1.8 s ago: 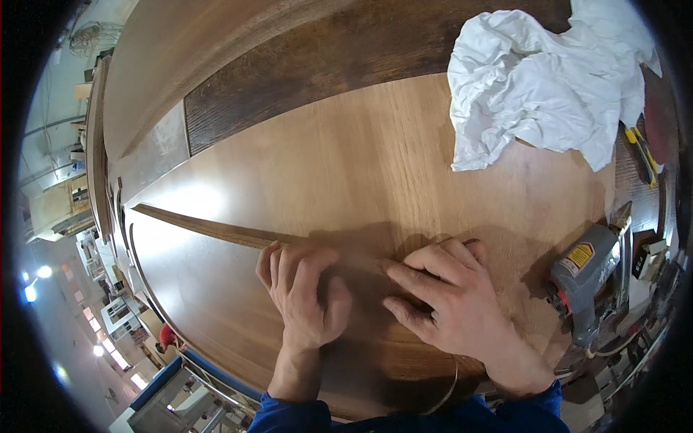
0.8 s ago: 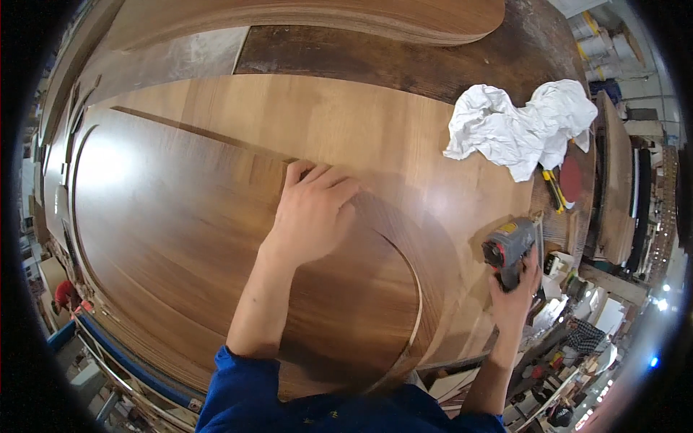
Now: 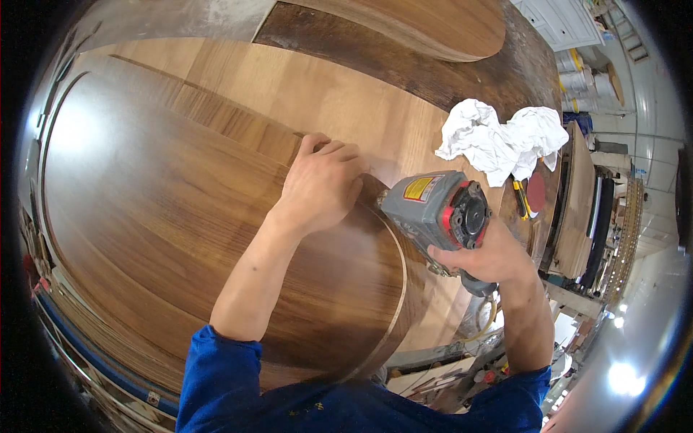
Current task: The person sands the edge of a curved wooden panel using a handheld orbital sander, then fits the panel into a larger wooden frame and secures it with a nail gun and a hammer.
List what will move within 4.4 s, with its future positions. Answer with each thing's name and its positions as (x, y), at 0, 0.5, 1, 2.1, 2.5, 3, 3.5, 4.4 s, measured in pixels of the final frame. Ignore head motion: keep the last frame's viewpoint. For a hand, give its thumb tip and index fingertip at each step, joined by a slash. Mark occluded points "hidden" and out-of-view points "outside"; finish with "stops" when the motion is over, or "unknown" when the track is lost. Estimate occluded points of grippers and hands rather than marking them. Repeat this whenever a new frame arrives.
grey pneumatic nail gun: (439, 220) (433, 205) (474, 242) (473, 251) stops
left hand: (350, 179)/(360, 169) (353, 179)/(365, 169) (366, 185)/(372, 170) (376, 340)/(377, 331) (375, 341)/(366, 334) (379, 336)/(363, 331) (297, 379)/(279, 375) (107, 334)/(101, 326)
right hand: (430, 255)/(426, 208) (421, 247)/(420, 204) (468, 256)/(493, 218) (502, 281)/(501, 269) (456, 303)/(454, 292) (405, 322)/(398, 311) (271, 300)/(267, 285) (131, 238)/(133, 232)

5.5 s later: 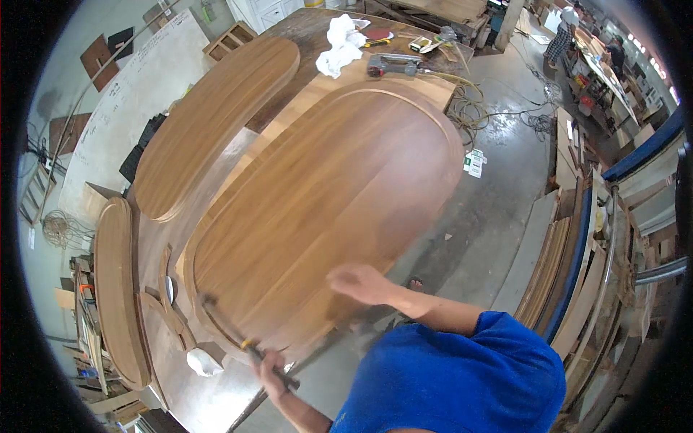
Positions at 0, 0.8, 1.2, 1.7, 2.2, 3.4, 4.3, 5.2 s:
grey pneumatic nail gun: (392, 66) (392, 66) (392, 66) (392, 66) (392, 66) (392, 66) (406, 54) (405, 73)
claw hammer with black and yellow handle: (243, 340) (414, 151) (392, 123) (391, 149) (395, 138) (400, 118) stops
left hand: (269, 356)/(256, 339) (376, 131)/(367, 132) (371, 88)/(364, 86) (368, 92)/(365, 95) (368, 92)/(367, 95) (376, 110)/(371, 95) (383, 101)/(373, 93) (384, 98)/(374, 92)
right hand: (333, 284)/(331, 276) (424, 151)/(419, 139) (409, 114)/(397, 108) (409, 111)/(405, 113) (410, 112)/(398, 98) (394, 102)/(392, 93) (405, 57)/(390, 48) (404, 70)/(394, 70)

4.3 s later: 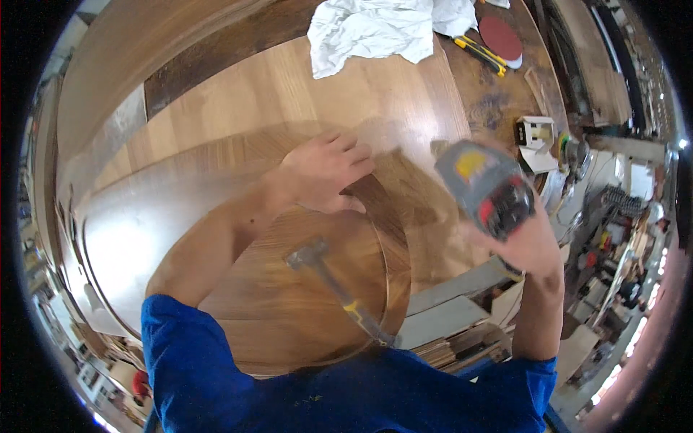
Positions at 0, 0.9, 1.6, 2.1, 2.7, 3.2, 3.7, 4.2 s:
grey pneumatic nail gun: (487, 192) (434, 228) (432, 237) (444, 172) (442, 179) (452, 188) (456, 169) (362, 134)
left hand: (360, 205)/(364, 167) (366, 204)/(368, 165) (366, 201)/(372, 165) (309, 160)/(296, 115) (290, 171)/(257, 126) (227, 131)/(232, 136) (229, 125)/(240, 123) (230, 123)/(239, 124)
right hand: (463, 232)/(478, 150) (421, 264)/(422, 207) (412, 273)/(420, 211) (443, 194)/(459, 135) (428, 211)/(450, 154) (446, 221)/(465, 168) (446, 193)/(466, 141) (349, 175)/(343, 138)

